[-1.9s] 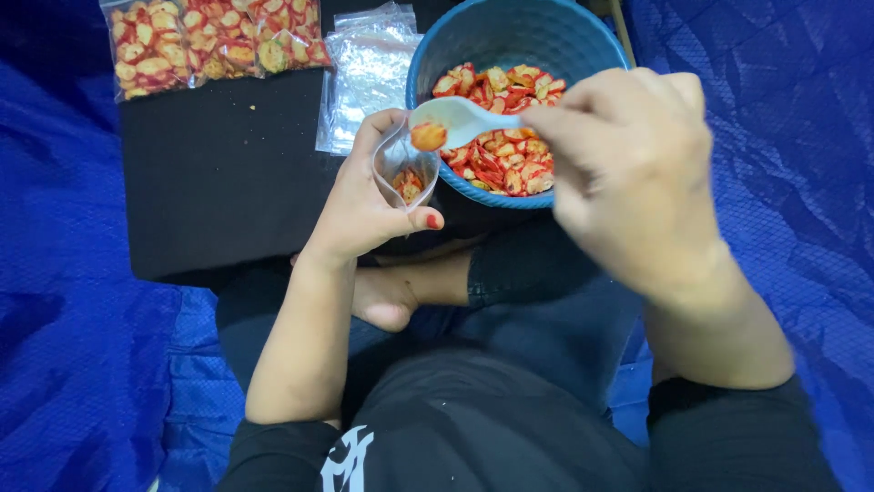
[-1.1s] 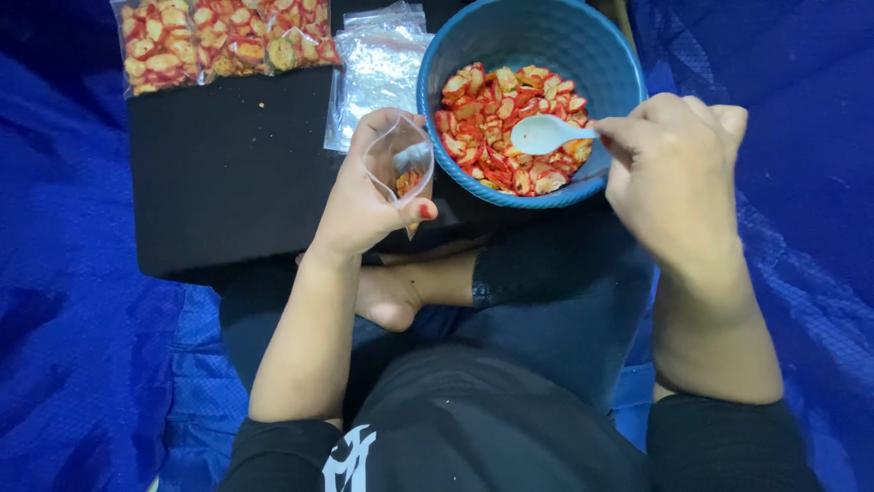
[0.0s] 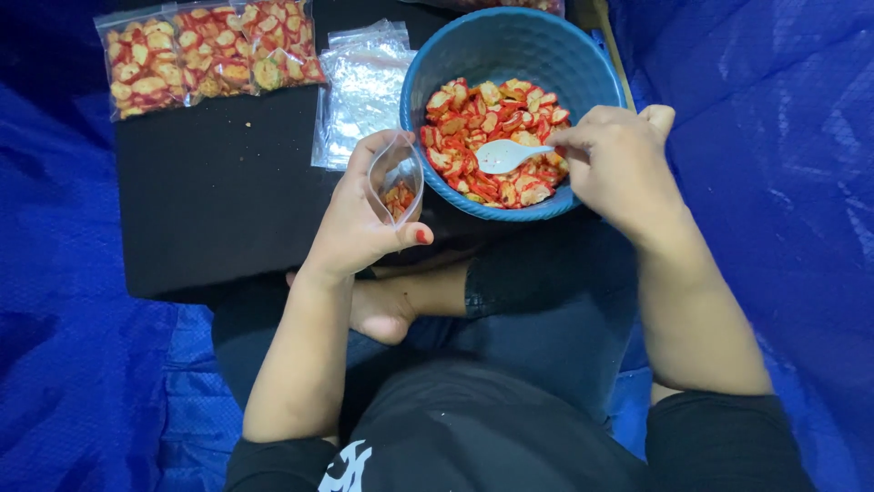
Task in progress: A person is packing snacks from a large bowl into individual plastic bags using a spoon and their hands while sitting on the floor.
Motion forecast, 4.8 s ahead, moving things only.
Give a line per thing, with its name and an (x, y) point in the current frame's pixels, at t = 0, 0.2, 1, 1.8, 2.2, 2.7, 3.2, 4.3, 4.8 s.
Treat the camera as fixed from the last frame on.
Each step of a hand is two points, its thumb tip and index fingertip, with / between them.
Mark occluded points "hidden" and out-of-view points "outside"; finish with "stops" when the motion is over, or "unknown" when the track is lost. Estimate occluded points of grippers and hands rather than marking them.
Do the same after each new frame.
white plastic spoon: (523, 152) (509, 150) (450, 114) (537, 150) stops
clear zip bag partly filled with snacks: (396, 183) (396, 183) (390, 183) (341, 202) (356, 176) (351, 164) (346, 166) (349, 185) (345, 173)
left hand: (442, 242)/(404, 137) (441, 243)/(404, 134) (414, 230)/(403, 125) (381, 225)/(316, 143) (280, 262)/(267, 148) (371, 224)/(332, 157) (346, 219)/(334, 178) (337, 204)/(337, 195) (320, 198)/(324, 187)
right hand: (571, 142)/(554, 146) (553, 152)/(534, 149) (520, 125)/(490, 109) (418, 294)/(419, 233) (369, 234)/(358, 188) (372, 209)/(359, 152) (370, 214)/(352, 157) (373, 202)/(358, 145) (386, 199)/(366, 149)

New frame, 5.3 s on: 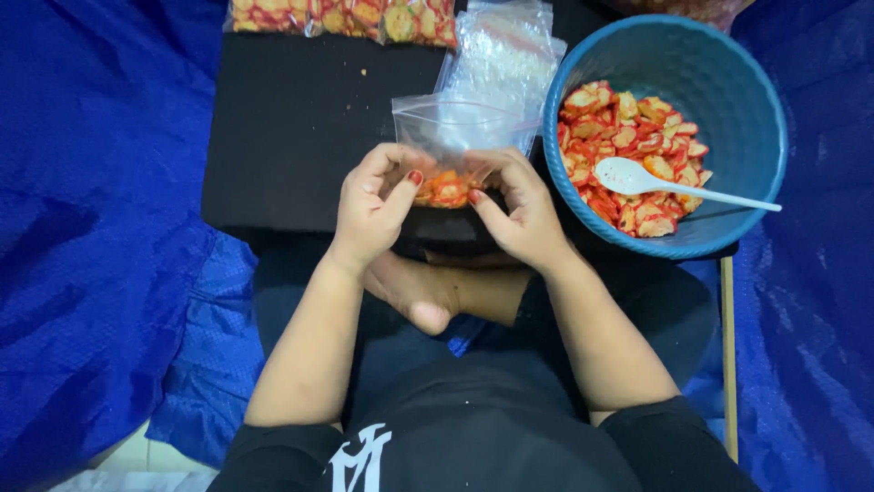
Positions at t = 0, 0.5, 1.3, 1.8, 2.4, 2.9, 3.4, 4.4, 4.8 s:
white plastic spoon: (669, 187) (669, 187) (669, 187) (655, 182) (626, 169) (653, 158) (627, 123) (615, 171) (680, 162)
clear zip bag partly filled with snacks: (451, 154) (454, 167) (398, 159) (491, 176) (511, 173) (509, 168) (501, 159) (506, 171) (508, 181)
left hand: (417, 172)/(423, 164) (488, 222)/(394, 126) (468, 179)/(373, 116) (518, 217)/(493, 121) (537, 256)/(515, 124) (540, 240)/(518, 122) (535, 218)/(508, 112) (532, 236)/(514, 125) (533, 250)/(525, 131)
right hand: (471, 191)/(468, 158) (462, 211)/(473, 165) (565, 243)/(582, 208) (691, 191)/(697, 157) (669, 183)/(653, 157) (731, 179)/(696, 159) (690, 139)/(673, 105) (651, 201)/(642, 165) (730, 191)/(713, 152)

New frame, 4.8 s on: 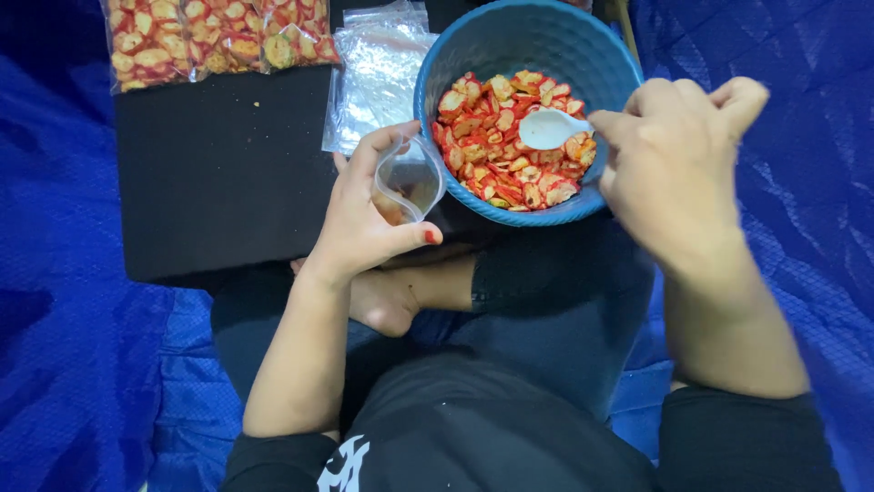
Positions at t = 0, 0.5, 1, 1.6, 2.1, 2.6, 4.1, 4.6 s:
white plastic spoon: (568, 127) (590, 181) (544, 115) (553, 143) (541, 150) (527, 151) (586, 135) (570, 146)
clear zip bag partly filled with snacks: (407, 182) (422, 196) (424, 195) (424, 198) (424, 197) (421, 197) (442, 190) (436, 184)
left hand: (445, 242)/(414, 132) (453, 256)/(433, 164) (448, 250)/(435, 163) (446, 252)/(432, 161) (449, 255)/(431, 161) (451, 257)/(431, 163) (445, 264)/(415, 143) (457, 218)/(416, 136)
right hand: (617, 144)/(593, 111) (638, 146)/(657, 153) (598, 116)/(590, 106) (600, 146)/(585, 132) (582, 152)/(568, 140) (571, 151)/(564, 141) (639, 143)/(632, 129) (609, 148)/(605, 150)

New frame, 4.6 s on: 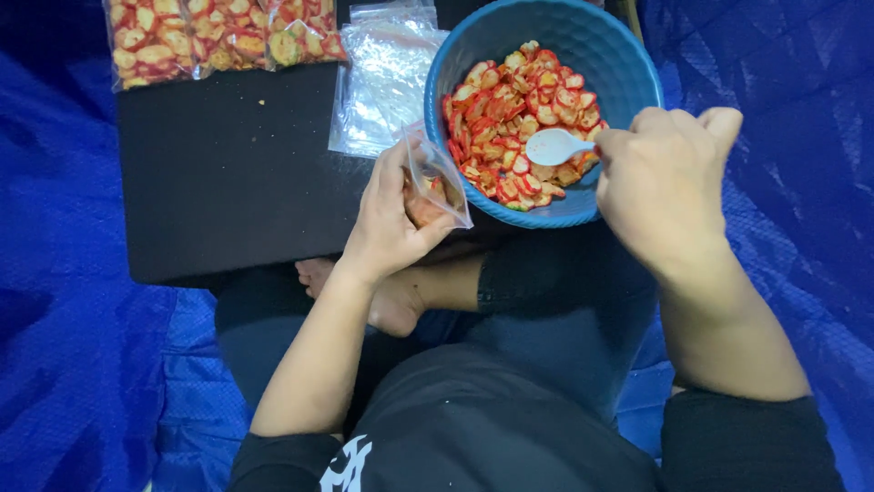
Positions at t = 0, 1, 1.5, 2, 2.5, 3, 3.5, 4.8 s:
white plastic spoon: (571, 145) (561, 148) (509, 134) (441, 146) (480, 104) (540, 120) stops
clear zip bag partly filled with snacks: (436, 183) (436, 175) (437, 176) (437, 182) (425, 167) (385, 166) (377, 189) (305, 60)
left hand: (456, 218)/(415, 135) (468, 228)/(421, 128) (466, 224)/(426, 131) (467, 225)/(410, 124) (440, 193)/(395, 129) (403, 176)/(350, 140) (403, 184)/(347, 157) (316, 110)/(298, 80)
right hand: (610, 147)/(606, 148) (615, 150)/(605, 130) (573, 131)/(560, 119) (463, 144)/(480, 136) (547, 122)/(516, 91) (470, 240)/(473, 180) (417, 255)/(423, 197) (357, 92)/(330, 49)

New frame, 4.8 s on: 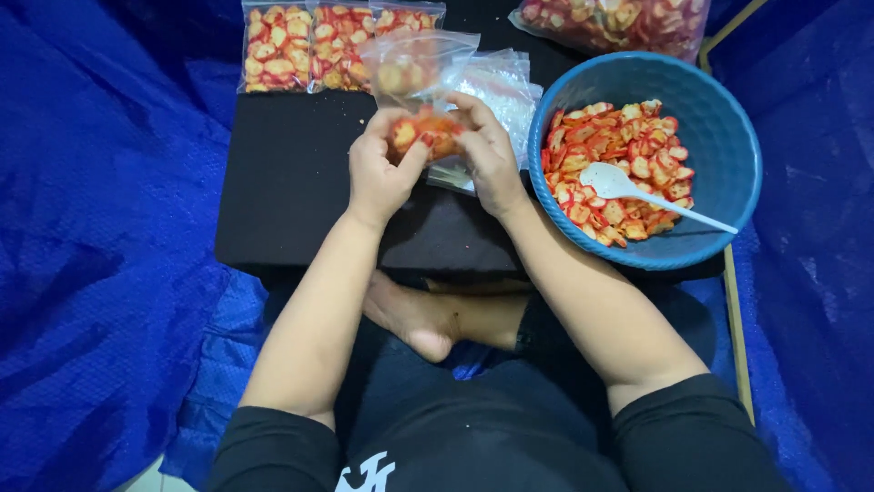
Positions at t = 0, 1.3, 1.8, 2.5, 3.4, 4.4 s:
clear zip bag partly filled with snacks: (422, 102) (421, 112) (429, 114) (432, 121) (432, 125) (430, 131)
left hand: (420, 150)/(410, 119) (403, 126)/(417, 113) (404, 115)/(411, 132) (416, 117)/(422, 125) (418, 125)/(429, 122) (399, 112)/(433, 131)
right hand: (462, 140)/(446, 97) (461, 126)/(441, 113) (461, 121)/(447, 128) (449, 120)/(445, 129) (458, 117)/(447, 129) (463, 110)/(449, 126)

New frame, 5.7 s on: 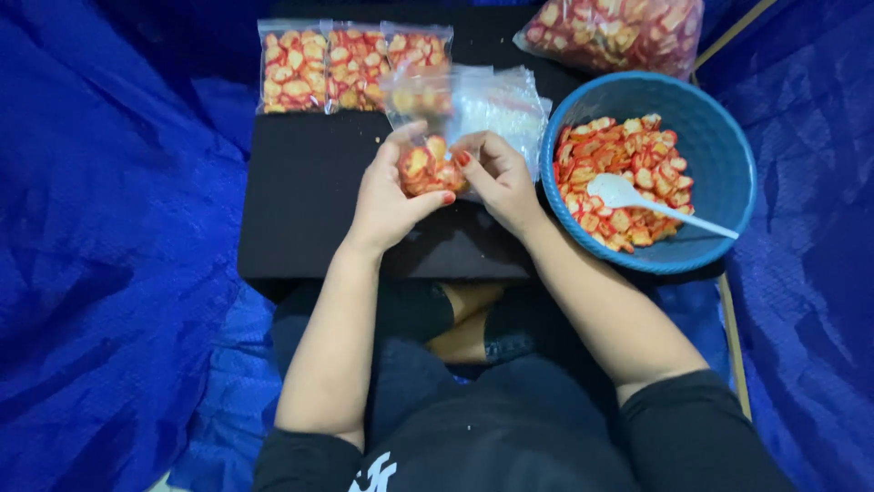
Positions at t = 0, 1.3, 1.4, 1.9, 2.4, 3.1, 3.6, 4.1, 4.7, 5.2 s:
white plastic spoon: (650, 205) (650, 205) (650, 205) (650, 205) (650, 205) (647, 213) (645, 208) (652, 212) (675, 202) (570, 176)
clear zip bag partly filled with snacks: (430, 139) (437, 179) (444, 183) (468, 196) (462, 201) (462, 205) (463, 204) (465, 204) (470, 206) (472, 212)
left hand: (450, 198)/(420, 124) (472, 236)/(402, 153) (489, 249)/(408, 158) (474, 246)/(431, 162) (469, 248)/(442, 173) (481, 253)/(452, 176) (476, 252)/(448, 178) (479, 254)/(450, 180) (483, 254)/(453, 178) (481, 252)/(458, 177)
right hand: (464, 156)/(456, 152) (447, 178)/(451, 181) (450, 184)/(457, 188) (513, 237)/(504, 228) (571, 227)/(555, 175) (679, 213)/(663, 219) (680, 221)/(662, 204) (696, 227)/(674, 204) (717, 217)/(704, 197) (616, 179)/(598, 163)

